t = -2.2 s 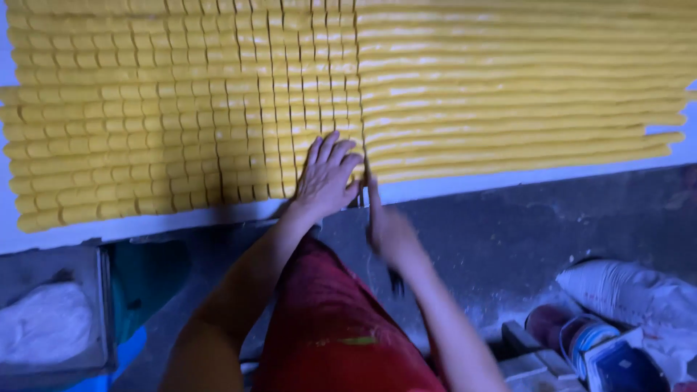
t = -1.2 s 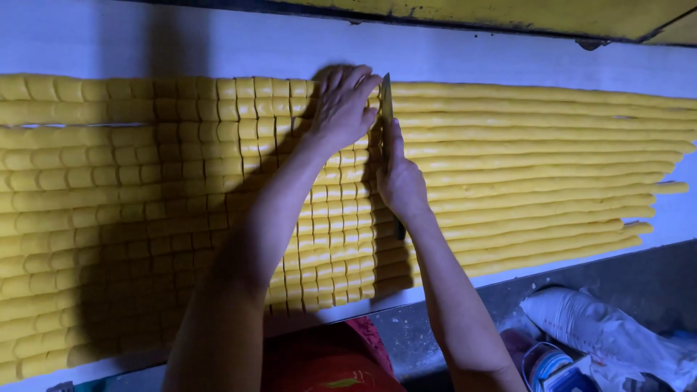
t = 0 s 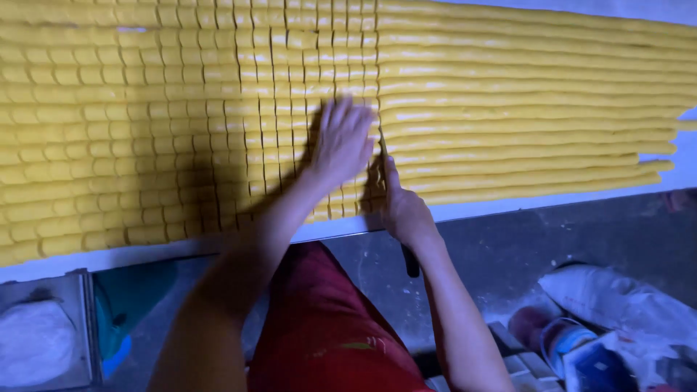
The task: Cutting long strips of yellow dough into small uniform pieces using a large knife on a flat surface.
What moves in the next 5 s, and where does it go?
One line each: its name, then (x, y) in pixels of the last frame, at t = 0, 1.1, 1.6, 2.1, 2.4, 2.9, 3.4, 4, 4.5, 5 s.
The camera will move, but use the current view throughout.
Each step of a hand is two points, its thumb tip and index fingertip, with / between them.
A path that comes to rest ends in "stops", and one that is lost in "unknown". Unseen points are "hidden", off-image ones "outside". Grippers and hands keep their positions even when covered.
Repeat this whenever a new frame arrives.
large knife with black handle: (392, 194) (395, 62) (395, 26) (398, 106) (405, 186) (408, 245) (440, 179) (421, 57) (424, 50) (436, 65)
left hand: (373, 142)/(375, 118) (360, 80)/(363, 59) (374, 22)/outside (384, 74)/(388, 59) (379, 92)/(385, 70) (387, 208)/(389, 185) (386, 208)/(389, 185) (436, 96)/(435, 91) (443, 72)/(443, 68) (431, 57)/(431, 57)
right hand: (387, 205)/(390, 162) (389, 76)/(399, 28) (393, 35)/outside (394, 115)/(396, 73) (403, 197)/(404, 154) (408, 259)/(406, 213) (433, 194)/(454, 145) (409, 80)/(431, 27) (415, 77)/(436, 20) (427, 89)/(451, 34)

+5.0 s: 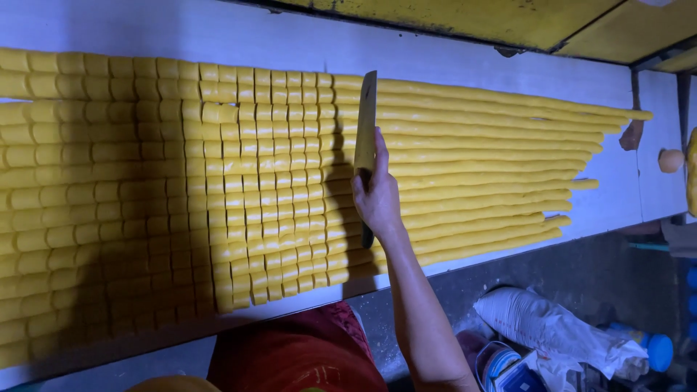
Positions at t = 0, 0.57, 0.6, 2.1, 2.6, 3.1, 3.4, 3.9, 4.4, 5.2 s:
large knife with black handle: (365, 158) (368, 159) (368, 157) (338, 136) (345, 176) (347, 248) (345, 252) (352, 327) (369, 233) (350, 139)
left hand: (352, 177)/(352, 177) (330, 215)/(332, 220) (324, 216)/(326, 222) (325, 99)/(325, 79) (326, 101)/(327, 74) (326, 158)/(329, 142) (328, 219)/(331, 205) (329, 289)/(337, 270) (335, 289)/(336, 269) (332, 106)/(333, 76)
right hand: (357, 179)/(378, 131) (357, 177)/(380, 129) (358, 176)/(381, 128) (329, 147)/(337, 102) (341, 185)/(345, 137) (343, 261)/(345, 215) (341, 263)/(344, 216) (350, 336)/(349, 285) (359, 251)/(380, 203) (346, 153)/(354, 110)

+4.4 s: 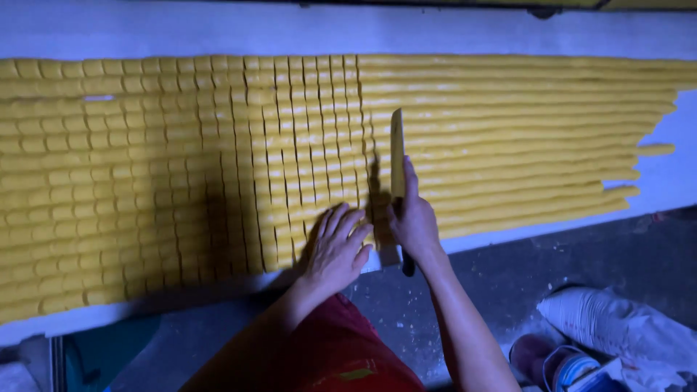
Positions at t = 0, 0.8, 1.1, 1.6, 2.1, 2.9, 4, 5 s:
large knife with black handle: (399, 189) (378, 108) (377, 77) (384, 157) (395, 227) (433, 193) (394, 122) (408, 231)
left hand: (370, 247)/(370, 227) (359, 80)/(358, 51) (361, 77)/(365, 51) (365, 133)/(371, 112) (379, 209)/(381, 189) (379, 246)/(378, 230) (373, 74)/(376, 54) (392, 249)/(392, 220)
right hand: (390, 207)/(407, 159) (375, 122)/(380, 80) (369, 77)/(376, 45) (379, 163)/(382, 125) (391, 235)/(391, 194) (421, 217)/(447, 165) (398, 134)/(392, 90) (395, 251)/(401, 193)

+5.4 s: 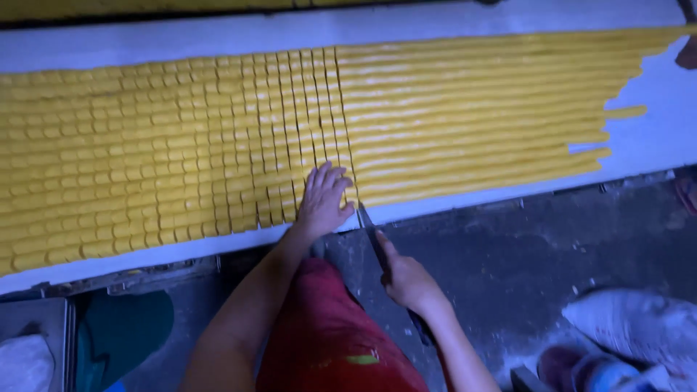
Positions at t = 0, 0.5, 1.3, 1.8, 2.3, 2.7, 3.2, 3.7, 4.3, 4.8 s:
large knife with black handle: (389, 269) (376, 131) (352, 82) (361, 113) (367, 150) (371, 173) (400, 246) (376, 106) (364, 87) (362, 64)
left hand: (351, 206)/(350, 186) (341, 110)/(333, 83) (347, 65)/(344, 46) (343, 64)/(343, 47) (347, 99)/(348, 87) (363, 199)/(357, 180) (360, 195)/(362, 180) (353, 135)/(349, 116) (347, 76)/(346, 70) (352, 73)/(354, 46)
right hand: (387, 282)/(382, 236) (371, 144)/(379, 103) (346, 90)/(351, 58) (359, 120)/(360, 93) (360, 160)/(361, 127) (361, 185)/(363, 142) (400, 262)/(398, 209) (372, 118)/(379, 79) (359, 96)/(364, 63) (357, 68)/(358, 40)

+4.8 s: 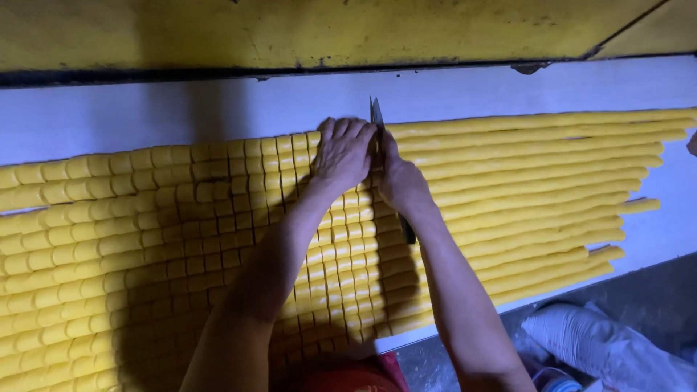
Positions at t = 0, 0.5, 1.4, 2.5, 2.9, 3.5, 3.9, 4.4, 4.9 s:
large knife with black handle: (389, 169) (402, 238) (420, 369) (408, 197) (403, 195) (412, 243) (422, 303) (433, 360) outside
left hand: (369, 159)/(374, 127) (382, 204)/(385, 184) (391, 301)/(392, 281) (377, 228)/(376, 202) (386, 146)/(388, 124) (394, 172)/(393, 156) (395, 213)/(395, 192) (401, 277)/(405, 257) (406, 330)/(407, 309)
right hand: (382, 175)/(384, 134) (392, 240)/(392, 196) (418, 373)/(414, 325) (401, 210)/(413, 165) (401, 207)/(405, 162) (412, 252)/(410, 208) (420, 314)/(418, 268) (435, 372)/(427, 323) outside

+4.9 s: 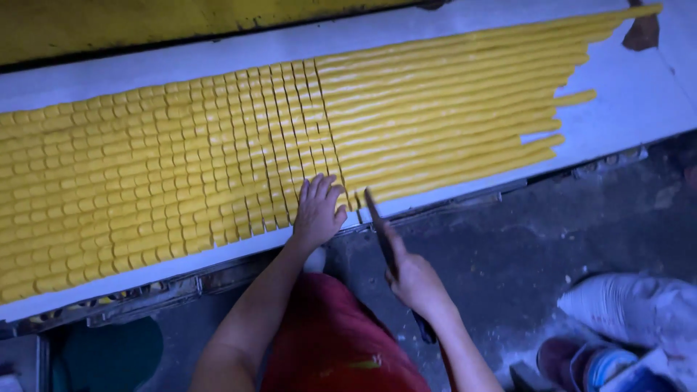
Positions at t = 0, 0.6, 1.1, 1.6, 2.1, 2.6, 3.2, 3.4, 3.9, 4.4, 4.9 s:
large knife with black handle: (393, 261) (355, 129) (338, 93) (338, 80) (354, 137) (365, 190) (402, 255) (466, 242) (410, 229) (358, 100) (351, 89)
left hand: (343, 208)/(342, 190) (336, 145)/(332, 121) (326, 82)/(321, 60) (326, 80)/(328, 61) (337, 119)/(339, 97) (341, 137)/(339, 121) (357, 198)/(357, 180) (359, 176)/(351, 154) (354, 174)/(344, 150) (349, 139)/(344, 118) (341, 72)/(337, 51)
right hand: (391, 274)/(388, 227) (350, 141)/(357, 103) (331, 102)/(336, 70) (331, 84)/(331, 57) (346, 135)/(346, 108) (361, 196)/(359, 164) (402, 276)/(397, 229) (462, 263)/(480, 223) (406, 239)/(411, 197) (353, 111)/(359, 73) (346, 97)/(350, 67)

